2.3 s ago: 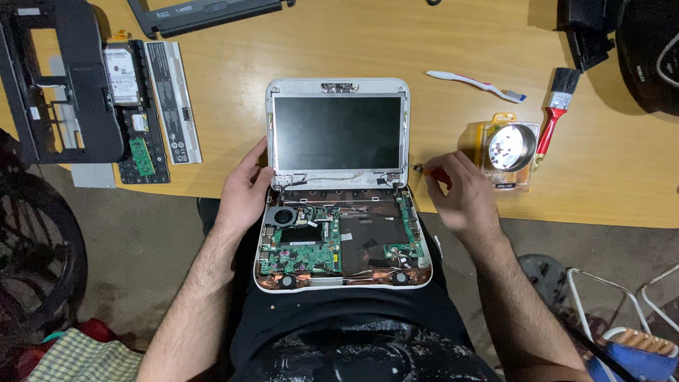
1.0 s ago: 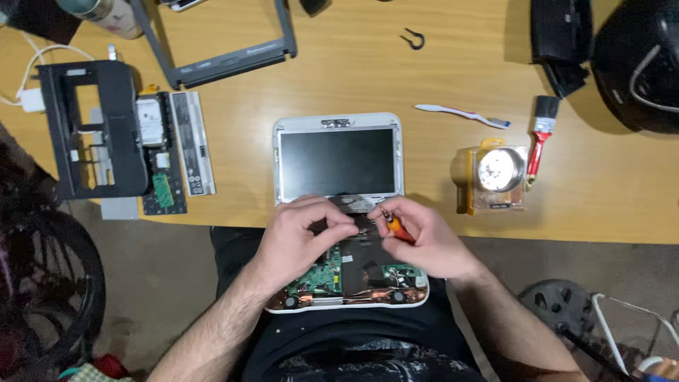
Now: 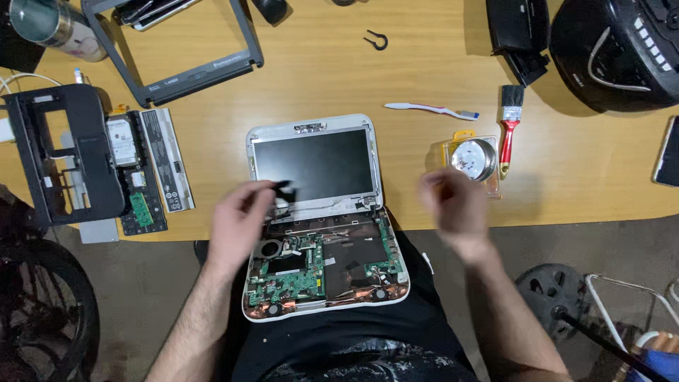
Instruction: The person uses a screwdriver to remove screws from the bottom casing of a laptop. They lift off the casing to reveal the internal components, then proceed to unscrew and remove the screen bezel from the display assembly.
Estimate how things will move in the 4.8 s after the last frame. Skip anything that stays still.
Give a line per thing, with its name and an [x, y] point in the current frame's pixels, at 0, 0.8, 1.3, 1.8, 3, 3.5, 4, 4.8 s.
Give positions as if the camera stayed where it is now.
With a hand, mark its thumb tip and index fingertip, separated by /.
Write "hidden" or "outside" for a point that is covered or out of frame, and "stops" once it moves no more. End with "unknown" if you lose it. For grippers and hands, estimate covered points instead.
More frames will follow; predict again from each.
small orange-handled screwdriver: hidden hidden [283, 195] [260, 189] [258, 194] [257, 195] [256, 200] hidden
left hand: [267, 194]/[272, 184] [250, 210]/[246, 190] [272, 218]/[255, 184] [275, 212]/[261, 186] [275, 210]/[261, 186] [275, 210]/[261, 186] [265, 207]/[259, 185] [262, 213]/[263, 203]
right hand: [425, 183]/[424, 184] [467, 173]/[464, 167] [278, 205]/[274, 193] [258, 197]/[252, 186] [255, 201]/[249, 190] [257, 202]/[249, 191] [256, 206]/[248, 199] [244, 204]/[245, 204]

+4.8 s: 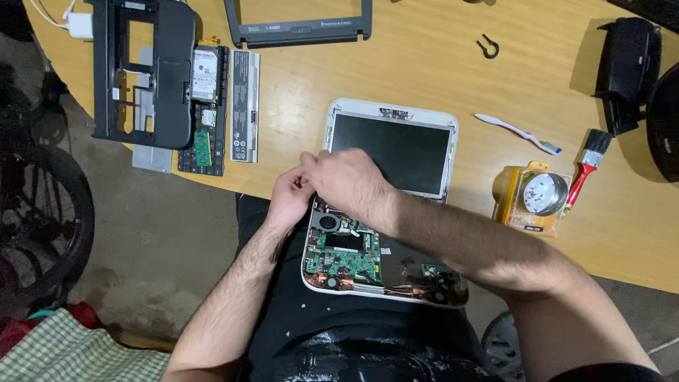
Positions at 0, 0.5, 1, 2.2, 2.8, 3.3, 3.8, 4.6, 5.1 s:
small orange-handled screwdriver: hidden hidden hidden hidden [348, 169] [384, 168] [383, 174] [372, 167] [402, 167]
left hand: [313, 184]/[318, 174] [312, 184]/[313, 184] [313, 183]/[310, 180] [318, 186]/[320, 163] [322, 183]/[318, 154] [344, 185]/[343, 166] [344, 183]/[346, 178] [355, 182]/[349, 182] [355, 185]/[348, 182]
right hand: [317, 172]/[318, 172] [306, 177]/[310, 172] [310, 177]/[314, 171] [325, 173]/[324, 168] [347, 174]/[340, 161] [378, 167]/[372, 164] [377, 172]/[370, 170] [353, 180]/[354, 178] [385, 178]/[386, 169]

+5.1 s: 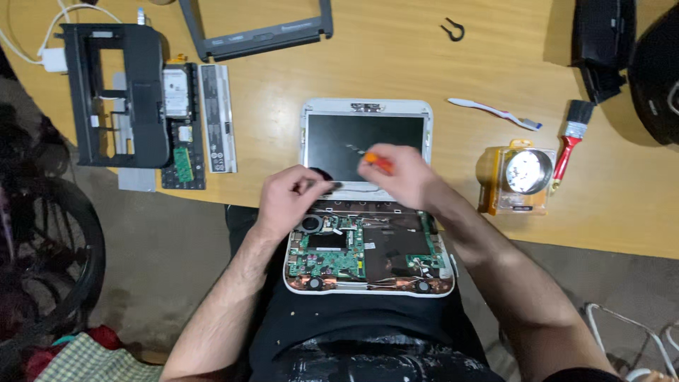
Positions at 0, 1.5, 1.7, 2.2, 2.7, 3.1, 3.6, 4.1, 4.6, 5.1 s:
small orange-handled screwdriver: [377, 161] [418, 142] [379, 129] [328, 89] [327, 92] [325, 91] hidden hidden hidden hidden
left hand: [331, 185]/[324, 183] [301, 170]/[299, 138] [303, 176]/[302, 140] [298, 145]/[297, 141] [305, 130]/[298, 109] [305, 129]/[303, 111] [306, 139]/[306, 123] stops
right hand: [361, 175]/[362, 166] [410, 149]/[415, 135] [368, 131]/[376, 111] [317, 98]/[326, 78] [316, 99]/[326, 80] [314, 99]/[324, 81] [303, 124]/[302, 112] [307, 126]/[301, 114] [297, 119]/[296, 112] [295, 122]/[293, 107]

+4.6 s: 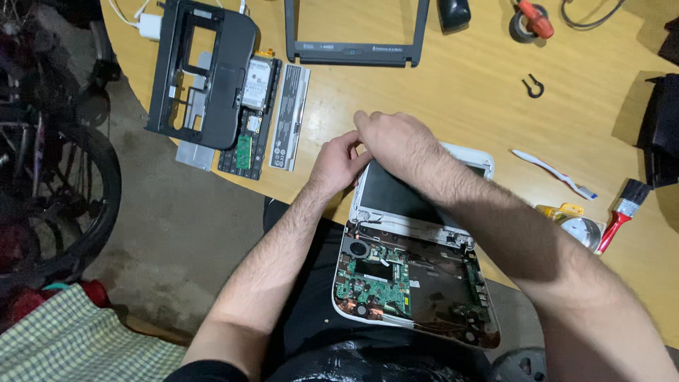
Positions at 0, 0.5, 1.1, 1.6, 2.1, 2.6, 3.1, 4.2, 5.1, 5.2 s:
small orange-handled screwdriver: hidden hidden hidden hidden hidden hidden [404, 151] [506, 252] [608, 262] [601, 252]
left hand: [372, 156]/[373, 146] [371, 156]/[373, 144] [371, 154]/[369, 143] [367, 154]/[369, 137] [370, 154]/[369, 135] [369, 154]/[373, 134] [368, 145]/[372, 135] [491, 234]/[490, 245] [460, 212]/[456, 201] [459, 193]/[460, 180]
right hand: [369, 138]/[370, 131] [366, 140]/[369, 126] [378, 144]/[368, 129] [376, 138]/[378, 128] [376, 141]/[374, 128] [383, 146]/[384, 138] [397, 157]/[400, 144] [490, 243]/[498, 239] [600, 248]/[610, 249] [583, 238]/[596, 239]

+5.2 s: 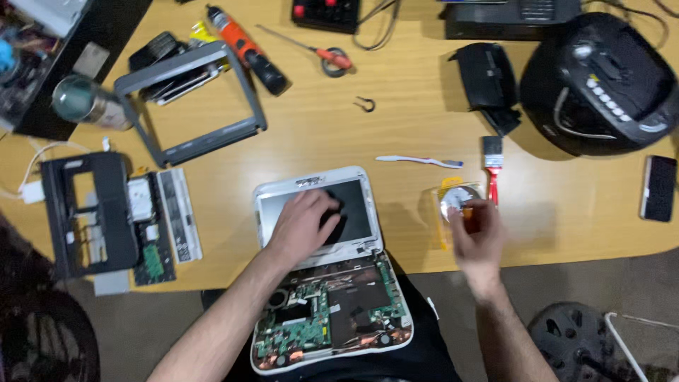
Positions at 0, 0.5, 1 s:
small orange-handled screwdriver: [469, 214] [393, 179] [386, 179]
left hand: [337, 218]/[336, 206] [360, 200]/[349, 180] [363, 203]/[349, 181]
right hand: [452, 209]/[461, 206] [379, 180]/[382, 176] [376, 178]/[379, 176]

